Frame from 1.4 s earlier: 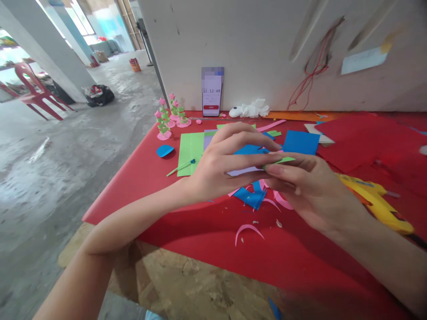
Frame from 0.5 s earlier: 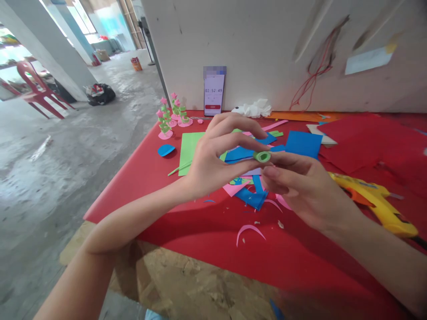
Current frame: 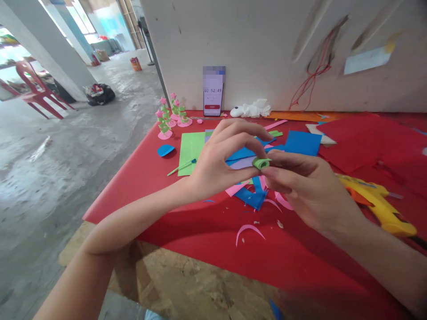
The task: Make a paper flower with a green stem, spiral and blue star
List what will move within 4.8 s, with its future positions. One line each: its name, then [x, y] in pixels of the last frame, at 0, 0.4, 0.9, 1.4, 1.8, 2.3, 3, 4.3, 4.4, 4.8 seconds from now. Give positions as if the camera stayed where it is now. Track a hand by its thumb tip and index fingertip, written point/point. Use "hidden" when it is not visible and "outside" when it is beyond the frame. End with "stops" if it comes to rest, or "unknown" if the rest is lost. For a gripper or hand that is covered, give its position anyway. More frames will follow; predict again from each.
green paper strip: [261, 164] [266, 165] [262, 164] [275, 155] [262, 173] [282, 119] [276, 120] [275, 159] [275, 160] [265, 165]
left hand: [271, 163]/[263, 163] [275, 171]/[273, 164] [275, 167]/[258, 165] [275, 160]/[257, 156] [246, 139]/[261, 131] [233, 132]/[259, 126] [242, 142]/[264, 155] [260, 166]/[263, 163] [260, 166]/[264, 162] [260, 171]/[272, 164]
right hand: [257, 169]/[256, 166] [263, 165]/[259, 165] [258, 169]/[252, 162] [268, 154]/[265, 154] [254, 167]/[244, 169] [277, 126]/[266, 129] [270, 120]/[257, 118] [266, 156]/[261, 168] [263, 158]/[260, 169] [262, 161]/[254, 166]

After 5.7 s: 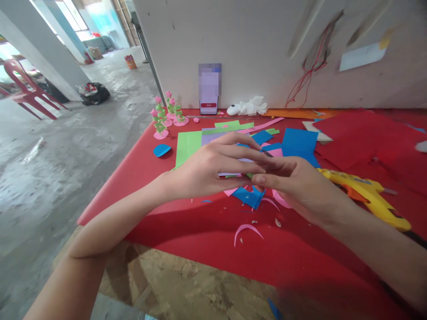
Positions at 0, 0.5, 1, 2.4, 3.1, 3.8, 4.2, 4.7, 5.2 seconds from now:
green paper strip: [250, 176] [255, 165] [251, 174] [256, 170] [253, 176] [251, 171] [253, 179] [247, 170] [250, 174]
left hand: [257, 180]/[266, 183] [259, 165]/[257, 161] [264, 177]/[261, 171] [265, 175]/[270, 169] [263, 180]/[270, 177] [260, 171]/[259, 173] [261, 182]/[270, 180] [257, 172]/[250, 170] [259, 180]/[263, 176]
right hand: [248, 179]/[239, 173] [247, 179]/[242, 164] [250, 179]/[246, 173] [251, 171]/[249, 177] [249, 180]/[247, 176] [244, 179]/[244, 175] [248, 182]/[246, 180] [244, 176]/[242, 173] [248, 176]/[242, 174]

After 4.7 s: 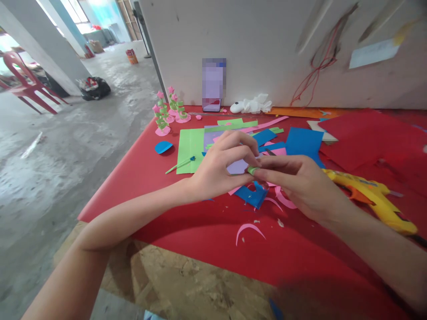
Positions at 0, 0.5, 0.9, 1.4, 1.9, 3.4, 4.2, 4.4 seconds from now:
left hand: [263, 171]/[255, 169] [265, 180]/[268, 175] [266, 174]/[259, 167] [263, 179]/[268, 170] [263, 174]/[264, 174] [272, 185]/[249, 176] [265, 176]/[271, 170] [264, 178]/[273, 170]
right hand: [250, 176]/[246, 172] [253, 176]/[247, 174] [253, 175]/[244, 164] [252, 172]/[246, 166] [248, 178]/[241, 170] [250, 177]/[245, 174] [256, 174]/[251, 172] [258, 172]/[254, 172]

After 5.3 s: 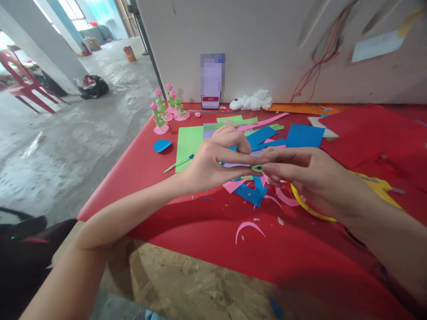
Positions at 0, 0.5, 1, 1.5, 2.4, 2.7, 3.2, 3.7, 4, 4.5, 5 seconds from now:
green paper strip: [258, 168] [258, 172] [256, 170] [254, 179] [251, 165] [251, 167] [253, 171] [265, 151] [267, 151] [268, 150] [266, 147]
left hand: [263, 178]/[268, 171] [270, 178]/[261, 174] [265, 172]/[255, 169] [263, 183]/[269, 182] [262, 172]/[263, 167] [267, 178]/[255, 168] [264, 174]/[262, 163] [260, 155]/[260, 151] [258, 155]/[266, 148] [262, 158]/[254, 152] [265, 157]/[248, 158]
right hand: [259, 168]/[257, 171] [250, 176]/[247, 171] [250, 176]/[248, 170] [247, 182]/[251, 183] [260, 173]/[256, 169] [260, 170]/[253, 168] [251, 177]/[247, 173] [267, 160]/[264, 146] [271, 157]/[271, 138] [273, 155]/[268, 139] [274, 154]/[277, 150]

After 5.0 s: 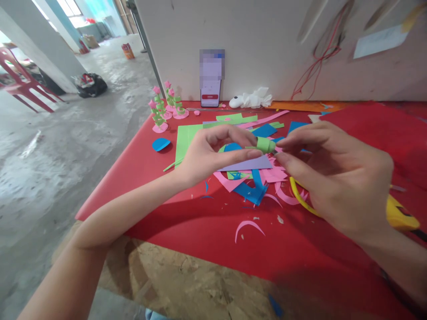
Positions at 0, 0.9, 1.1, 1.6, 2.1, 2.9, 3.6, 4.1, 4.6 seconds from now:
green paper strip: [266, 145] [297, 116] [303, 113] [273, 139] [264, 159] [263, 160] [279, 144] [250, 153] [254, 163]
left hand: [264, 155]/[248, 156] [237, 114]/[228, 124] [233, 111]/[224, 123] [260, 136]/[245, 143] [258, 164]/[266, 150] [253, 161]/[260, 157] [237, 141]/[243, 137] [252, 153]/[260, 148] [267, 164]/[281, 154]
right hand: [274, 153]/[277, 148] [338, 105]/[337, 96] unknown

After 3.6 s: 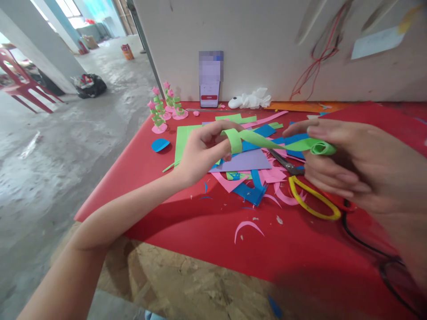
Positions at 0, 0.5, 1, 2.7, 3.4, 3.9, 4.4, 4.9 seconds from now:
green paper strip: [277, 145] [248, 153] [253, 164] [297, 148] [262, 158] [286, 143] [344, 122] [295, 152]
left hand: [236, 141]/[241, 138] [250, 153]/[258, 149] [265, 165]/[279, 155] [243, 136]/[264, 136] [263, 169]/[254, 164] [257, 164]/[244, 165] [255, 162]/[236, 170] [250, 156]/[247, 160]
right hand: [295, 133]/[295, 149] [277, 160]/[278, 157] [273, 162]/[274, 157] [306, 140]/[304, 138] [279, 152]/[280, 154] [319, 123]/[320, 120] unknown

